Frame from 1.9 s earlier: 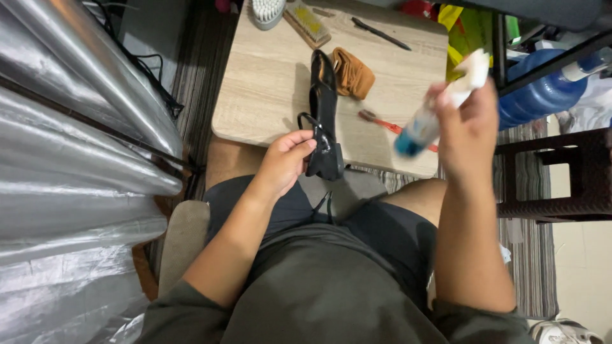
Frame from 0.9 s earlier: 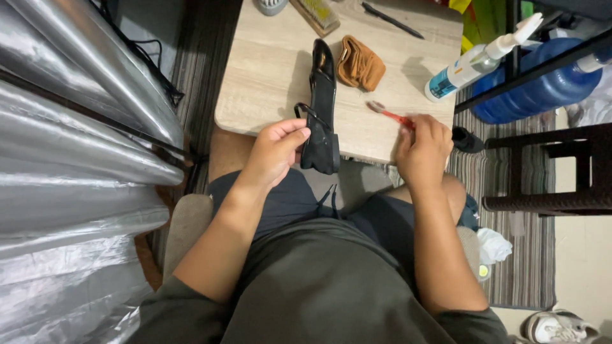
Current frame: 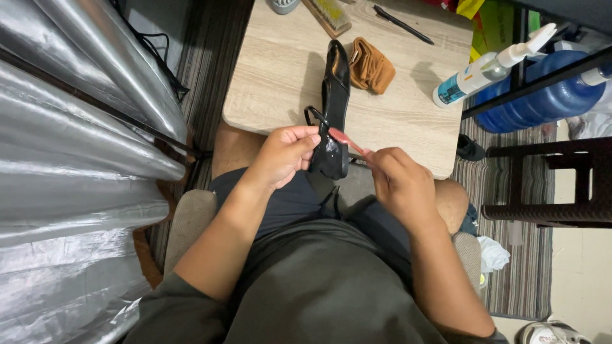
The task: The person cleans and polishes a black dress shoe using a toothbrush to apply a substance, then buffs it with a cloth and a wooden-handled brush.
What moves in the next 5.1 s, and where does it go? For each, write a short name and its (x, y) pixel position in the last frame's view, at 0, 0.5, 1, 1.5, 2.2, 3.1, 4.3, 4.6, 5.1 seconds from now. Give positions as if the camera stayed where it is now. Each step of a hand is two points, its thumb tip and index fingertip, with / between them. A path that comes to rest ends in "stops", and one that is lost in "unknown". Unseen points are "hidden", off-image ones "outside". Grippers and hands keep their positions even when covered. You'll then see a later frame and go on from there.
red toothbrush: (364, 153) (357, 158) (367, 151) (358, 154) (367, 154) (361, 157) (350, 161) (359, 151) (353, 148)
left hand: (319, 139)/(324, 131) (316, 141)/(324, 134) (328, 145)/(339, 136) (318, 143)/(325, 134) (316, 141)/(324, 134) (326, 141)/(333, 131) (318, 141)/(326, 131) stops
right hand: (371, 161)/(367, 162) (366, 168)/(364, 172) (375, 159)/(372, 163) (366, 164)/(365, 168) (371, 164)/(370, 167) (368, 167)/(364, 171) (356, 169)/(356, 173) (365, 159)/(367, 168) (362, 156)/(360, 158)

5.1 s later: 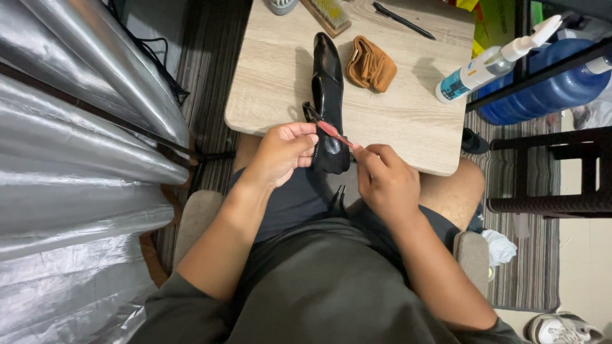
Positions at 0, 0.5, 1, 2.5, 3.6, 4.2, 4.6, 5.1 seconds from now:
black dress shoe: (328, 102) (327, 103) (325, 102) (320, 101) (320, 102) (319, 101) (316, 100) (314, 97)
red toothbrush: (351, 145) (349, 144) (357, 161) (351, 145) (354, 158) (359, 154) (363, 152) (358, 154)
right hand: (361, 153)/(359, 155) (360, 154)/(354, 152) (364, 169)/(362, 171) (358, 155)/(358, 159) (364, 167)/(364, 169) (366, 165)/(365, 169) (370, 160)/(367, 162) (364, 163)/(361, 165)

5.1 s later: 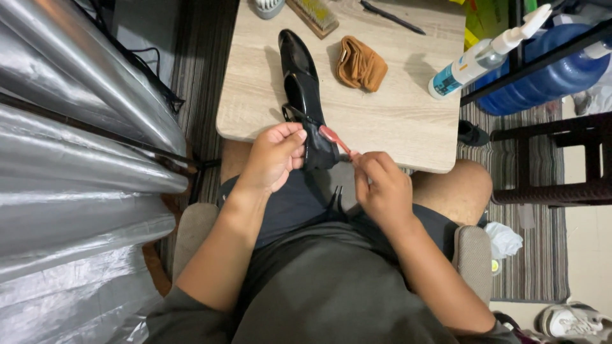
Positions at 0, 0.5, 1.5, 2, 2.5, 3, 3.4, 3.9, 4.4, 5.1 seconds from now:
red toothbrush: (350, 153) (349, 156) (344, 160) (350, 156) (349, 155) (343, 160) (350, 155) (346, 157) (335, 163) (332, 150)
right hand: (357, 162)/(354, 164) (357, 166)/(353, 167) (352, 169)/(349, 169) (357, 165)/(354, 166) (354, 165)/(354, 170) (349, 172)/(350, 178) (356, 165)/(354, 169) (351, 168)/(350, 172) (341, 173)/(341, 175) (343, 163)/(337, 158)

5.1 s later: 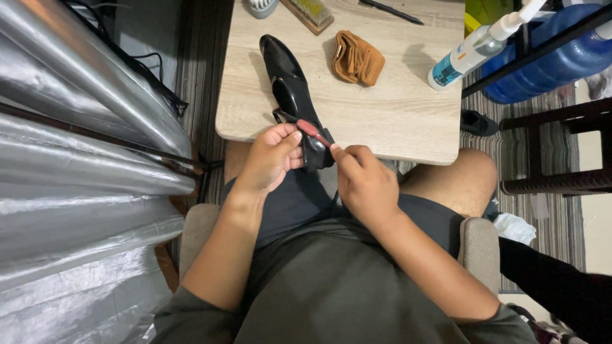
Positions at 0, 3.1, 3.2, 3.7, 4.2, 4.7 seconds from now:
red toothbrush: (331, 145) (370, 125) stops
dark blue cloth: hidden hidden (567, 242) (521, 285) (446, 263) (476, 182)
left hand: (302, 132)/(308, 131) (290, 142)/(294, 140) (293, 138)/(297, 136) (291, 138)/(295, 140) (293, 137)/(294, 141) (287, 138)/(290, 140)

